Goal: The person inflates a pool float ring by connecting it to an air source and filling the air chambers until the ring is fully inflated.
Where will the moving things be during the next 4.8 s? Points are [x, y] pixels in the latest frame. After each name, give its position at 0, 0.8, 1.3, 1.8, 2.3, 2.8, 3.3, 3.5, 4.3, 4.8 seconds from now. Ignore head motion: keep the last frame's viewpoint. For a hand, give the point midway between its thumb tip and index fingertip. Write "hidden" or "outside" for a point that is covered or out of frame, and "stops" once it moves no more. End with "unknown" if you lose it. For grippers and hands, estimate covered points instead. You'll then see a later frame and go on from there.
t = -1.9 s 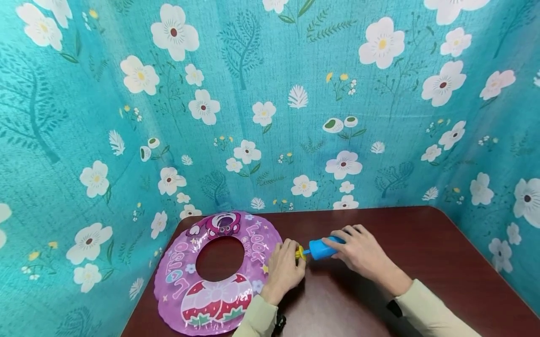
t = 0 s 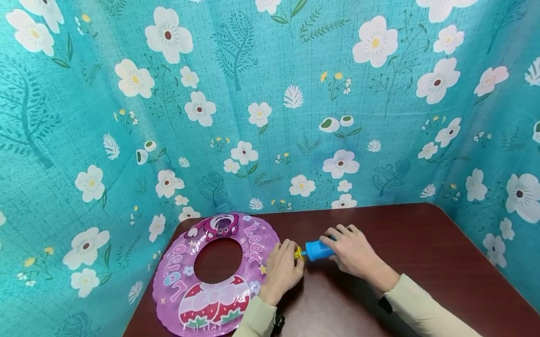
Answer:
blue hand air pump with yellow nozzle: [321, 250] [315, 250] [337, 243] [316, 251] [340, 243] [316, 248] [333, 244] [341, 243] [319, 248] [332, 241]
right hand: [330, 249] [324, 251] [352, 243] [325, 252] [357, 243] [323, 249] [347, 245] [358, 243] [327, 249] [346, 241]

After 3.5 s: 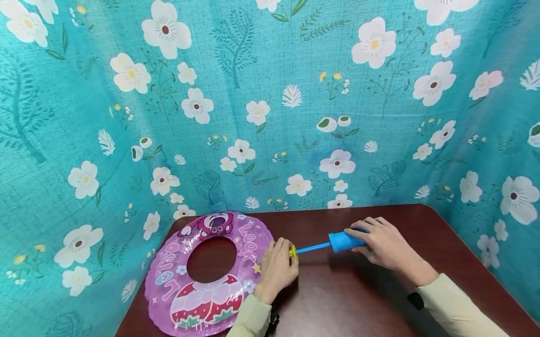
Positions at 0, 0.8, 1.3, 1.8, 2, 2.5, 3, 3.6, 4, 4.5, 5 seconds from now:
blue hand air pump with yellow nozzle: [337, 242] [315, 247] [329, 241] [316, 249] [329, 243] [317, 245] [331, 242] [314, 247] [330, 243] [311, 246] [336, 244]
right hand: [353, 243] [324, 248] [342, 241] [325, 249] [342, 243] [324, 247] [345, 242] [320, 249] [341, 244] [316, 248] [352, 244]

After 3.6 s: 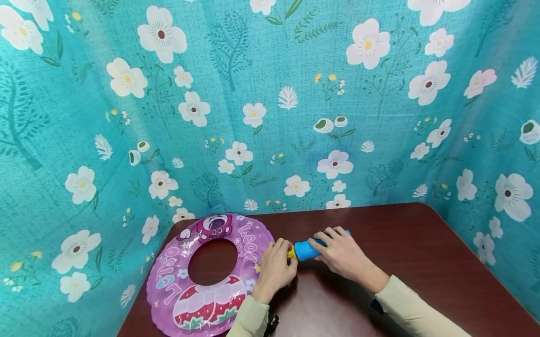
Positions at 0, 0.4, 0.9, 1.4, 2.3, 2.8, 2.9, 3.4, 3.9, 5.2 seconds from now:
blue hand air pump with yellow nozzle: [312, 248] [328, 243] [310, 247] [334, 244] [310, 248] [338, 241] [337, 241] [311, 245] [329, 245] [332, 238]
right hand: [318, 250] [340, 245] [314, 249] [350, 244] [315, 249] [354, 241] [353, 240] [315, 246] [343, 245] [346, 238]

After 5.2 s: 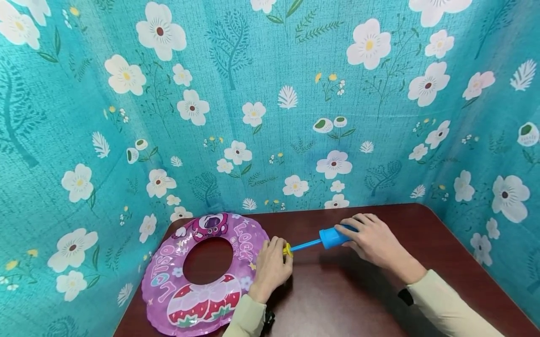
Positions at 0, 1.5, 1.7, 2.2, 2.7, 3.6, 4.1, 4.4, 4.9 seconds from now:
blue hand air pump with yellow nozzle: [330, 238] [312, 241] [309, 241] [318, 237] [311, 245] [309, 243] [316, 239] [306, 246] [325, 237]
right hand: [344, 238] [315, 243] [314, 243] [325, 237] [316, 246] [313, 244] [322, 240] [309, 247] [334, 235]

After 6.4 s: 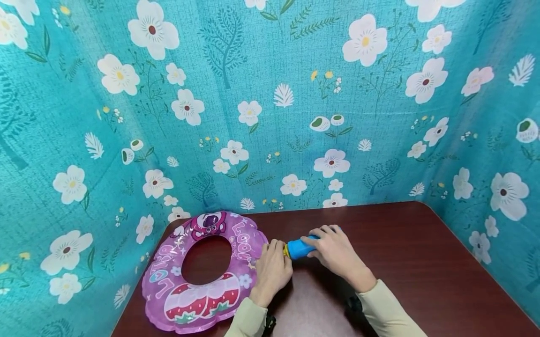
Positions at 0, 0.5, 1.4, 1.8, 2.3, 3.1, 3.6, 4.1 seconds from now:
blue hand air pump with yellow nozzle: [305, 246] [319, 242] [305, 253] [305, 254] [323, 243] [308, 247] [321, 243] [305, 249]
right hand: [310, 247] [328, 241] [309, 254] [311, 255] [336, 241] [316, 246] [333, 242] [310, 250]

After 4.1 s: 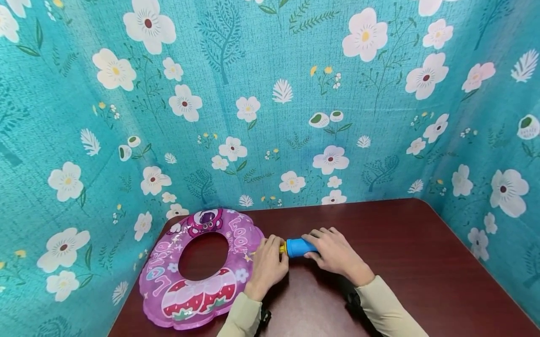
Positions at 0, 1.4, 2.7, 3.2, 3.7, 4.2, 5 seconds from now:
blue hand air pump with yellow nozzle: [304, 246] [320, 246] [318, 234] [307, 241] [320, 231] [307, 243] [307, 242]
right hand: [309, 247] [329, 246] [326, 233] [310, 242] [329, 230] [311, 244] [311, 242]

